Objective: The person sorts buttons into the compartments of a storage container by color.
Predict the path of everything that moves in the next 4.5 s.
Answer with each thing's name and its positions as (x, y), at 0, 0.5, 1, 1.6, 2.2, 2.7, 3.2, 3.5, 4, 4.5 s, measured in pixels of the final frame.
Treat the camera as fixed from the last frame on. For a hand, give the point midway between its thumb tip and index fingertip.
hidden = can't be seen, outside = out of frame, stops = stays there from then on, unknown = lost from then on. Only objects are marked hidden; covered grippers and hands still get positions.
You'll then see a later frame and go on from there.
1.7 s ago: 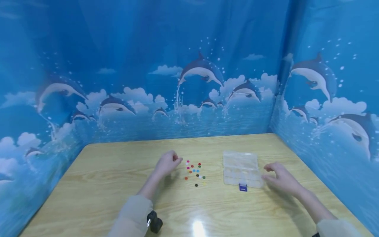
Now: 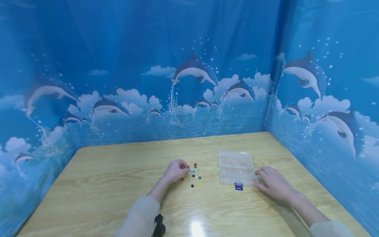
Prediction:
light blue button: (190, 171) (190, 171) (191, 172) (191, 171) (190, 171) (190, 170) (192, 163) (196, 161) (207, 161) (215, 163)
left hand: (189, 169) (189, 171) (190, 171) (190, 171) (189, 171) (188, 168) (191, 163) (195, 161) (206, 160) (214, 163)

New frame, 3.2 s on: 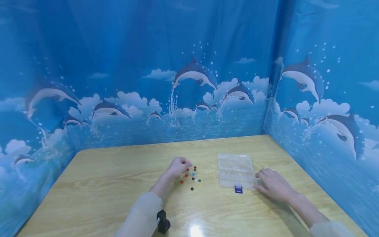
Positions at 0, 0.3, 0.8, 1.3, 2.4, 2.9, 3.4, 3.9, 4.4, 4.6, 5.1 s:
light blue button: (192, 165) (196, 163) (207, 163) (214, 166) (234, 171) (239, 171) (244, 173) (245, 174) hidden hidden hidden
left hand: (190, 165) (194, 163) (205, 163) (214, 165) (233, 170) (237, 171) (243, 173) (246, 175) (249, 176) stops

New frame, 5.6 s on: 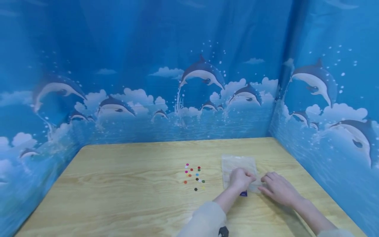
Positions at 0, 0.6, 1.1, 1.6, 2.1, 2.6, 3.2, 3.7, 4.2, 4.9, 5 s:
left hand: (255, 179) (251, 175) (243, 169) (230, 163) (217, 160) (202, 158) (193, 161) (191, 164) (193, 168) (196, 171) (196, 171)

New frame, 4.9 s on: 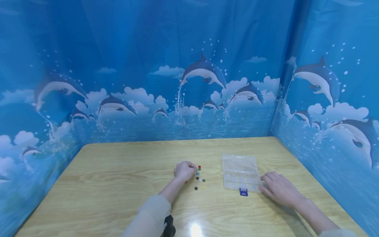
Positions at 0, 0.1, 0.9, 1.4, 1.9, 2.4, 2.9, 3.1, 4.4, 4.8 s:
light blue button: (198, 174) (198, 174) (198, 174) (198, 174) (198, 175) (197, 173) (198, 169) (202, 165) (221, 164) (228, 166)
left hand: (196, 170) (196, 170) (197, 173) (197, 174) (196, 175) (196, 173) (196, 166) (200, 164) (219, 163) (226, 166)

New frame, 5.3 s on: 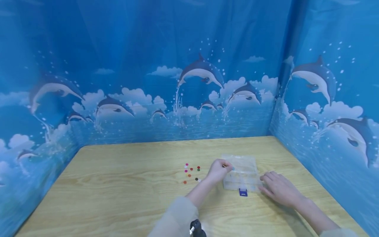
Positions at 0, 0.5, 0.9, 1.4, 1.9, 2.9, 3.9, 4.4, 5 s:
light blue button: (233, 169) (238, 171) (241, 173) (243, 174) (247, 176) hidden hidden hidden (254, 190)
left hand: (232, 168) (237, 170) (240, 173) (243, 174) (246, 176) (255, 180) (254, 185) (255, 184) (249, 176)

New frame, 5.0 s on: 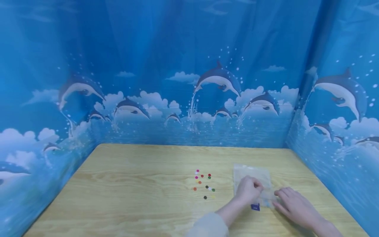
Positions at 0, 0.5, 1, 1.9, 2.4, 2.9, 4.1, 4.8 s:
left hand: (263, 189) (249, 174) (224, 164) (198, 166) (196, 168) (197, 172) stops

